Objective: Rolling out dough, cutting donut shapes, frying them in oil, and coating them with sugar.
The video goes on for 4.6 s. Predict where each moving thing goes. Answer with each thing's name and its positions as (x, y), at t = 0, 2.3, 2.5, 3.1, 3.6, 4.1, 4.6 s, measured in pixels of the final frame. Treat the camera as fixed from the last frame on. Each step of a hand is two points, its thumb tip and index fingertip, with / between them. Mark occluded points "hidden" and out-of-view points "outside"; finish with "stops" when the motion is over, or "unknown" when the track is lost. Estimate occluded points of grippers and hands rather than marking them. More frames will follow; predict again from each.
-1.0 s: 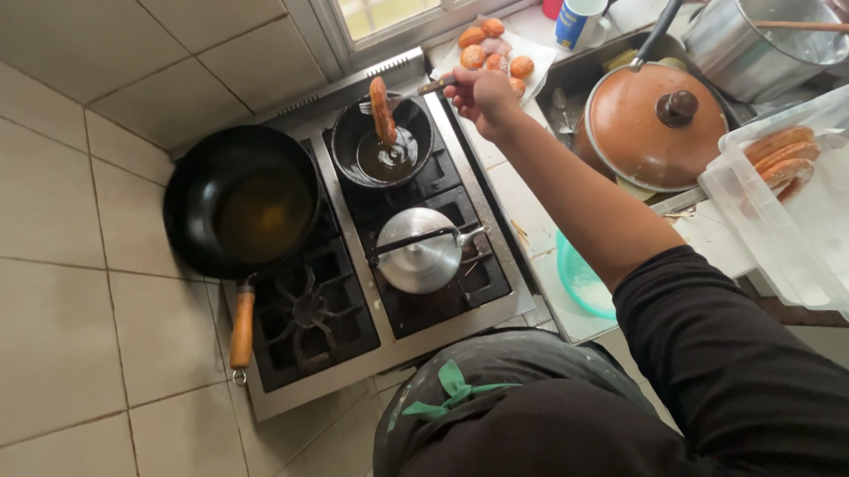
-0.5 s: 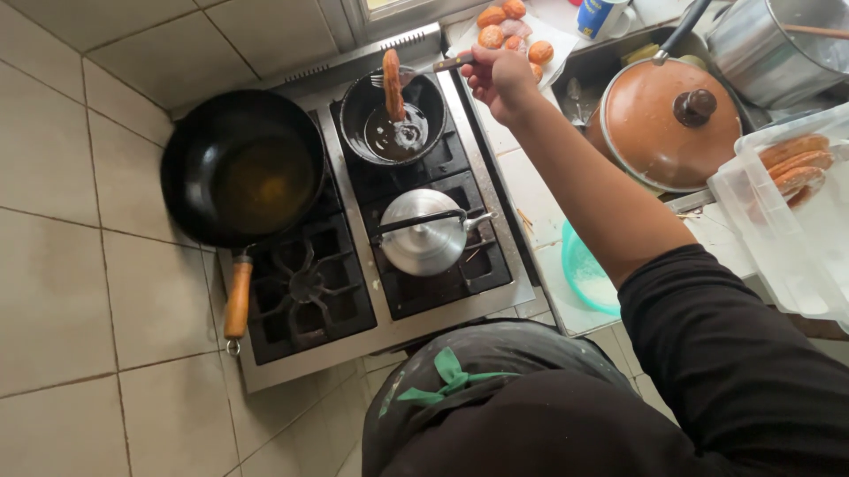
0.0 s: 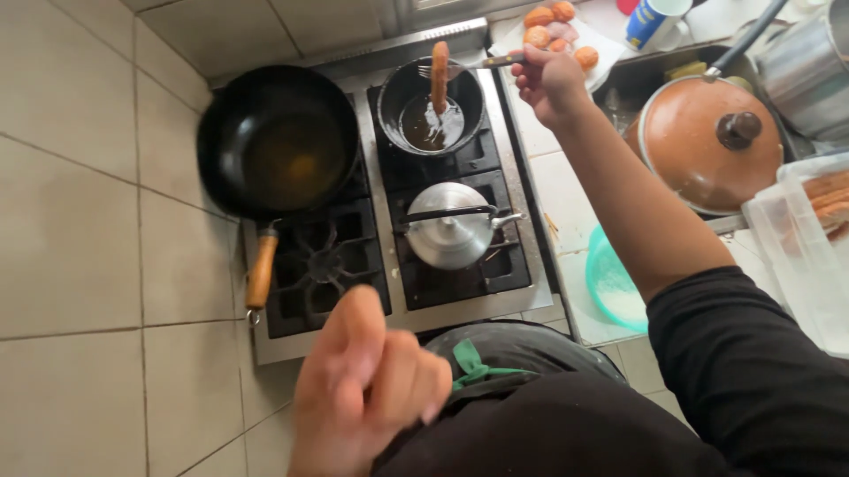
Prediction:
fried ring donut: (439, 77) hidden hidden (429, 84) (505, 118) (661, 290) (622, 296)
metal fork with dark handle: (488, 62) hidden hidden (470, 73) (559, 114) (747, 302) (725, 308)

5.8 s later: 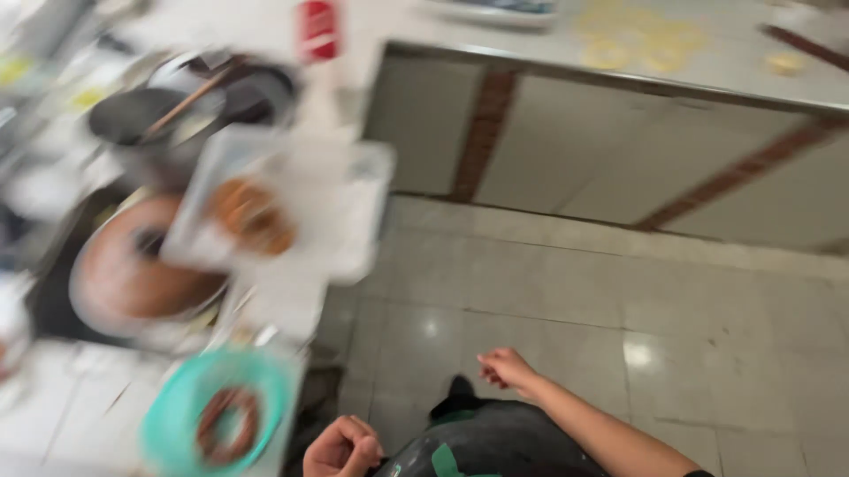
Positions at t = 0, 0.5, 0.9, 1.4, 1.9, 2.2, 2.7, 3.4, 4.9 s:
left hand: (368, 435)/(361, 447) (583, 196)/(585, 198) (586, 3)/(583, 6) outside (845, 53)/(844, 58) outside outside outside (566, 277)/(561, 275)
right hand: (480, 349)/(483, 359) (630, 323)/(620, 329) (645, 307)/(642, 302) (663, 264)/(648, 263) (647, 365)/(636, 357) outside/(653, 460) outside outside (559, 267)/(560, 274)

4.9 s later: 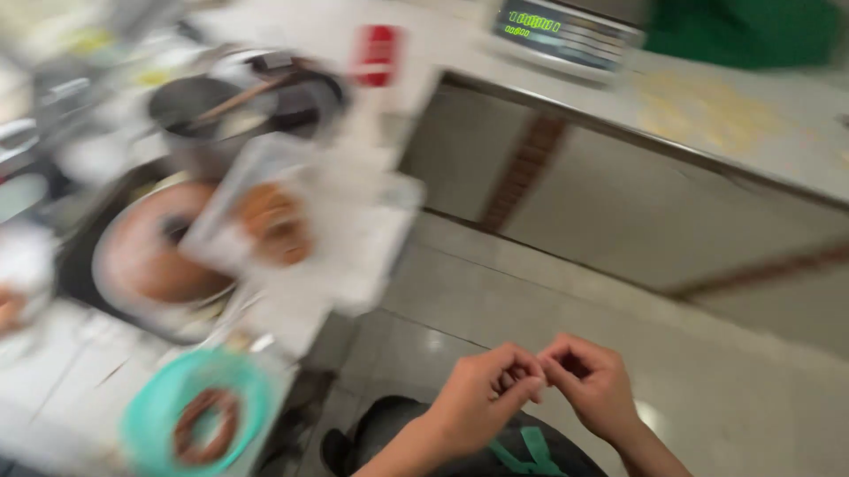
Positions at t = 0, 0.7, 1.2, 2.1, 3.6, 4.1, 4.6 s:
fried ring donut: (206, 427) (206, 427) (206, 427) (206, 427) (53, 462) (18, 455) (17, 425)
teal plastic bowl: (196, 412) hidden hidden (201, 400) outside outside outside
left hand: (538, 388)/(534, 383) (732, 261)/(736, 267) (709, 238)/(690, 248) outside outside outside outside
right hand: (542, 363)/(541, 369) (728, 289)/(719, 295) (711, 237)/(707, 246) (255, 378)/(250, 348) (138, 437)/(102, 381) (131, 432)/(90, 380) (115, 449)/(85, 380)

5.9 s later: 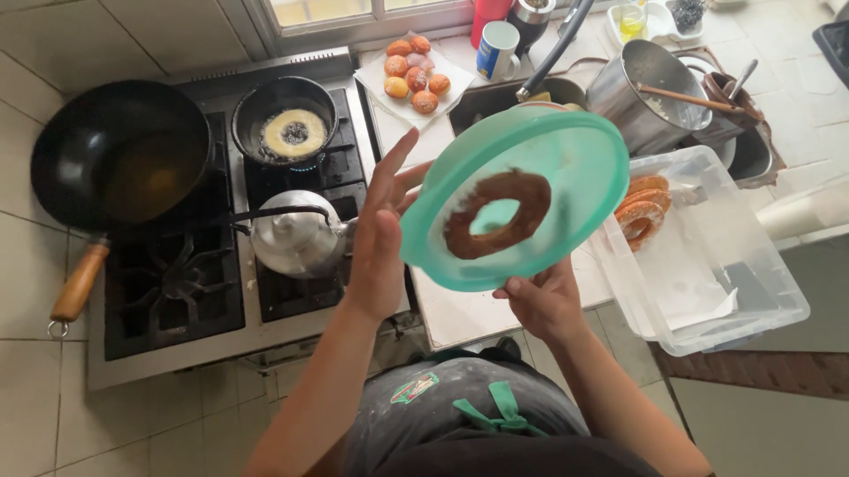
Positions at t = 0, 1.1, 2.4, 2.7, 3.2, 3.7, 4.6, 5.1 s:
fried ring donut: (497, 215) (437, 249) (478, 230) (450, 260) (447, 249) (454, 275) (457, 279) (468, 289)
teal plastic bowl: (512, 199) (449, 230) (465, 263) (452, 255) (459, 248) (463, 270) (463, 272) (478, 287)
left hand: (378, 221)/(408, 135) (383, 181)/(407, 164) (402, 247)/(424, 234) (381, 245)/(411, 229) (368, 256)/(401, 228) (403, 273)/(414, 250) (415, 280)/(415, 251) (419, 283)/(428, 252)
right hand: (514, 280)/(525, 222) (504, 279)/(498, 225) (487, 236)/(493, 231) (474, 281)/(489, 247) (517, 253)/(518, 217) (512, 258)/(509, 217) (490, 317)/(461, 264) (467, 282)/(457, 256)

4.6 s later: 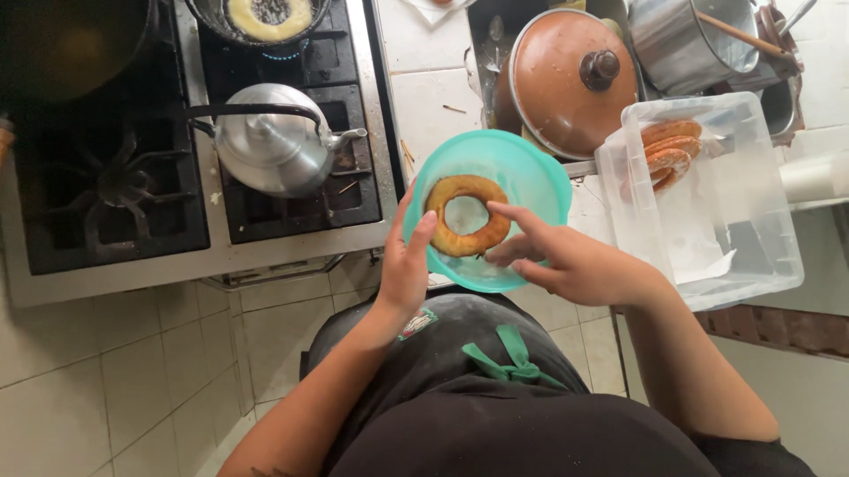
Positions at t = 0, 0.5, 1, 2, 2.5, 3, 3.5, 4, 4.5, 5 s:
fried ring donut: (466, 215) (482, 230) (500, 230) (629, 187) (631, 168) (624, 168) (642, 169) (619, 175) (618, 176) (632, 189)
teal plastic bowl: (486, 211) (503, 230) (509, 245) (625, 198) (628, 178) (623, 176) (652, 178) (635, 185) (631, 186) (647, 201)
sugar dispenser with red lid: (815, 179) (815, 179) (815, 179) (815, 179) (828, 176) (831, 165) outside (741, 211) (750, 204) (782, 194)
left hand: (429, 215)/(428, 179) (437, 220)/(445, 183) (451, 231)/(459, 192) (589, 190)/(582, 174) (611, 185)/(589, 170) (601, 193)/(579, 171) (600, 188)/(578, 158) (577, 184)/(571, 150) (578, 179)/(572, 146) (598, 188)/(594, 155)
right hand: (517, 267)/(487, 202) (496, 225)/(488, 193) (512, 212)/(521, 195) outside outside (827, 184)/outside outside (756, 255)/(735, 139) (764, 251)/(764, 131) (779, 232)/(782, 110)

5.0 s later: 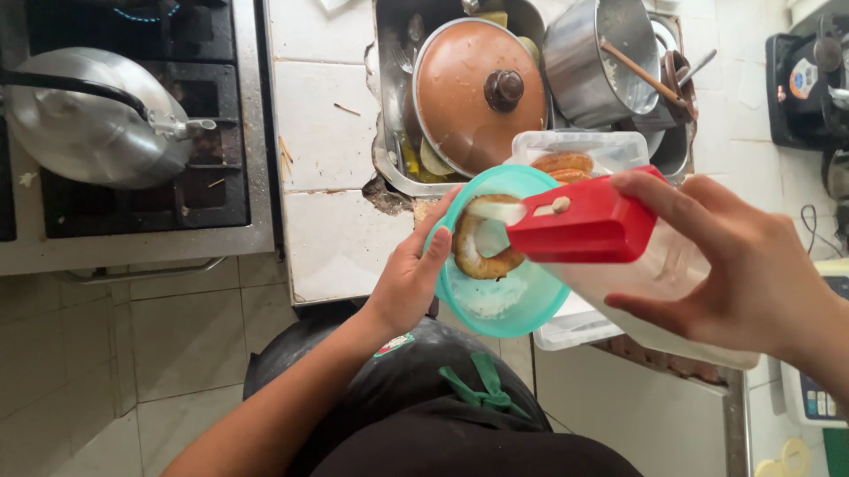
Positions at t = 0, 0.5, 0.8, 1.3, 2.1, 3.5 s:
fried ring donut: (490, 236) (496, 240) (496, 231) (505, 236) (434, 180) (389, 230)
teal plastic bowl: (501, 250) (509, 254) (509, 243) (519, 250) (447, 199) (383, 223)
sugar dispenser with red lid: (630, 258) (665, 277) (672, 300) (638, 320) (756, 310) (799, 214)
left hand: (448, 232)/(461, 191) (445, 231)/(460, 191) (437, 222)/(455, 185) (447, 223)/(462, 188) (337, 199)/(374, 172) (397, 234)/(374, 203)
right hand: (617, 300)/(626, 176) (655, 316)/(669, 190) (663, 340)/(679, 213) (638, 376)/(650, 255) (759, 311)/(751, 283) (659, 285)/(712, 262)

